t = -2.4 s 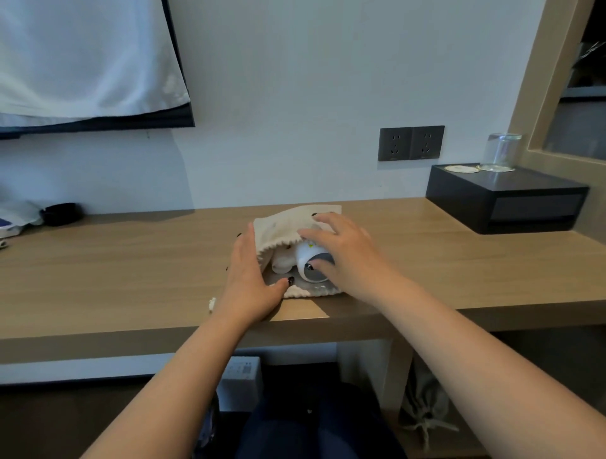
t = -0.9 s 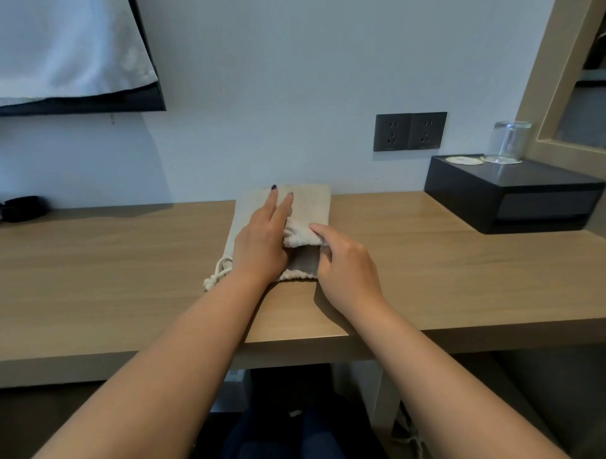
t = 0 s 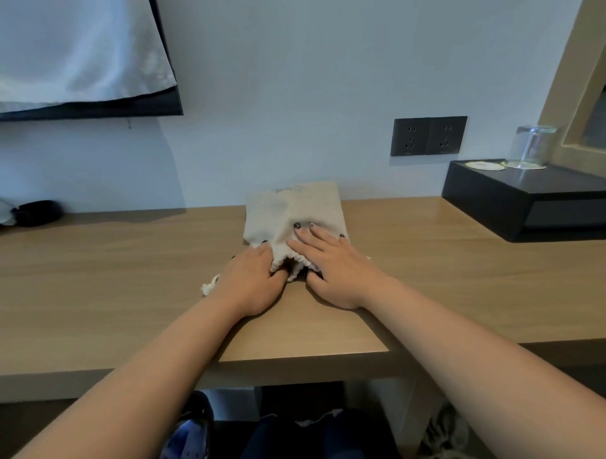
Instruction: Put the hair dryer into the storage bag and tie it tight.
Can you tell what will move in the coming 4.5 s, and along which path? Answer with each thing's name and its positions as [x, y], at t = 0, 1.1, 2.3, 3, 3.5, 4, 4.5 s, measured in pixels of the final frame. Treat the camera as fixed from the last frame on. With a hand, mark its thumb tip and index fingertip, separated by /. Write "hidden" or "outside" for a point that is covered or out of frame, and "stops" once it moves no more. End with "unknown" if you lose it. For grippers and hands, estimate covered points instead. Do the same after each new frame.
beige drawstring storage bag: [294, 221] [310, 219] [306, 216] [304, 220] [307, 222] [316, 217] [321, 217]
left hand: [284, 268]/[284, 257] [241, 266]/[246, 266] [217, 226]/[227, 251] [212, 230]/[218, 254] [229, 262]/[208, 241] [349, 261]/[366, 233] [346, 253]/[356, 246]
right hand: [307, 269]/[289, 236] [287, 270]/[276, 245] [281, 248]/[272, 245] [292, 252]/[281, 251] [357, 265]/[360, 260] [373, 247]/[371, 270] [390, 259]/[403, 285]

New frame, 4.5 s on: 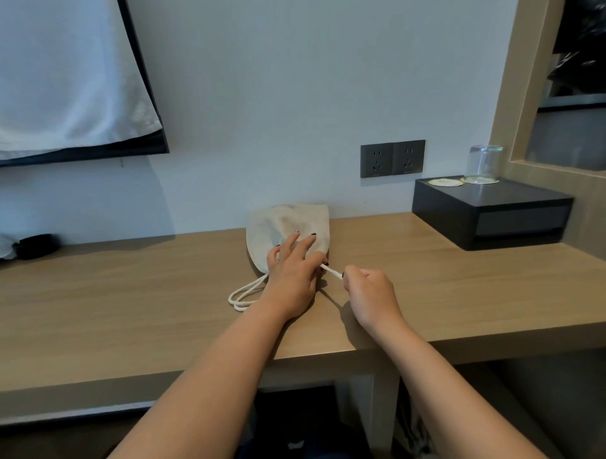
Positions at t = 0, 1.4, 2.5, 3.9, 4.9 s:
beige drawstring storage bag: [288, 237] [285, 236] [288, 249] [289, 287] [288, 287]
left hand: [315, 268]/[324, 261] [300, 274]/[310, 261] [279, 295]/[283, 301] [326, 406]/[326, 403] [307, 398]/[297, 408]
right hand: [347, 270]/[355, 293] [311, 282]/[314, 286] [331, 298]/[312, 306] outside/[311, 426] [322, 348]/[307, 340]

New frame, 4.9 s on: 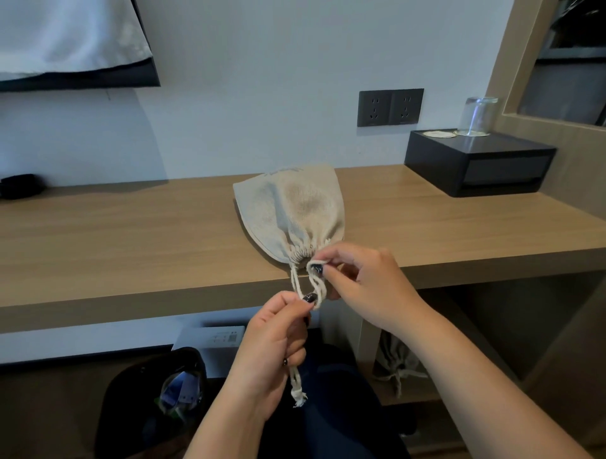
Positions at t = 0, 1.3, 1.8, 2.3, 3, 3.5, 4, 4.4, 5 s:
left hand: [312, 305]/[304, 310] [308, 309]/[295, 295] [293, 282]/[293, 282] [277, 279]/[286, 289] [288, 266]/[293, 292] [266, 274]/[276, 297] [296, 233]/[319, 251] [350, 282]/[363, 271] [308, 244]/[334, 247]
right hand: [324, 266]/[311, 260] [336, 307]/[329, 302] [397, 288]/[385, 273] [380, 289]/[370, 272] [333, 269]/[333, 291] [355, 287]/[351, 301] [383, 272]/[376, 282] [351, 237]/[345, 242] [326, 247]/[314, 237]

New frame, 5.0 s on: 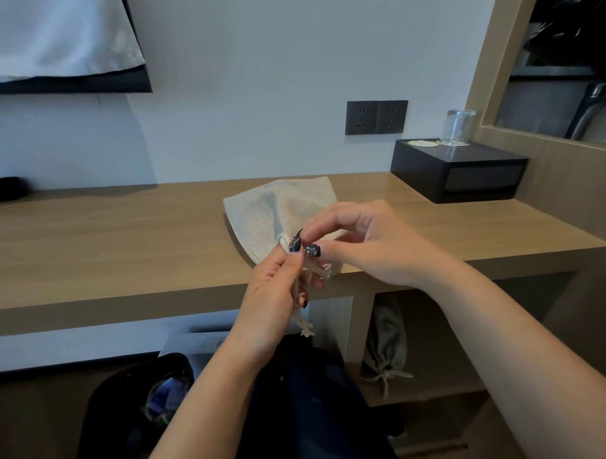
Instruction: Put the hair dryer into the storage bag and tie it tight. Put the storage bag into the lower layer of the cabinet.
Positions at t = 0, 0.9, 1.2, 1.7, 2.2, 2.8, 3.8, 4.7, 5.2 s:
beige drawstring storage bag: [283, 216] [288, 215] [289, 214] [291, 214] [289, 216] [288, 225] [288, 229] [567, 377] [512, 415]
left hand: [297, 246]/[322, 249] [313, 253]/[313, 247] [328, 256]/[314, 256] [328, 269]/[320, 265] [304, 279]/[296, 275] [266, 284]/[263, 284] [278, 224]/[240, 199] [530, 353]/[487, 283] [472, 402]/[447, 359]
right hand: [314, 248]/[303, 239] [334, 258]/[333, 247] [341, 282]/[319, 253] [318, 278]/[319, 275] [316, 276]/[308, 267] [343, 265]/[341, 270] [288, 221]/[300, 212] [575, 392]/[602, 379] [521, 419]/[528, 414]

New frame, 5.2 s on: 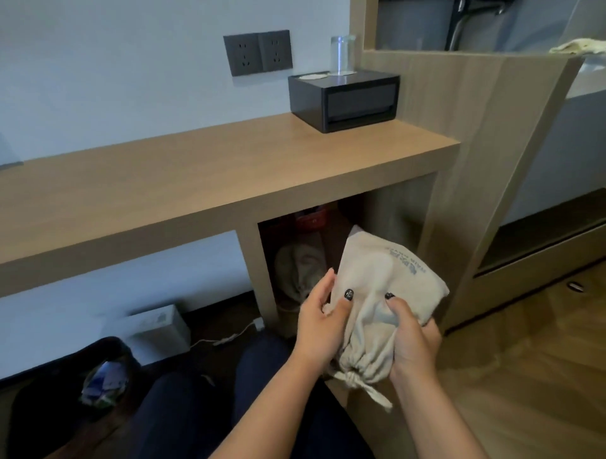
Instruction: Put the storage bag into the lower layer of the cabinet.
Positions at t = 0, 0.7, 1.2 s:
beige drawstring storage bag: [382, 298] [343, 257] [342, 258]
left hand: [349, 296]/[331, 268] [326, 279]/[330, 281] [326, 279]/[329, 279]
right hand: [388, 300]/[398, 295] [348, 258]/[357, 255] [353, 259]/[364, 254]

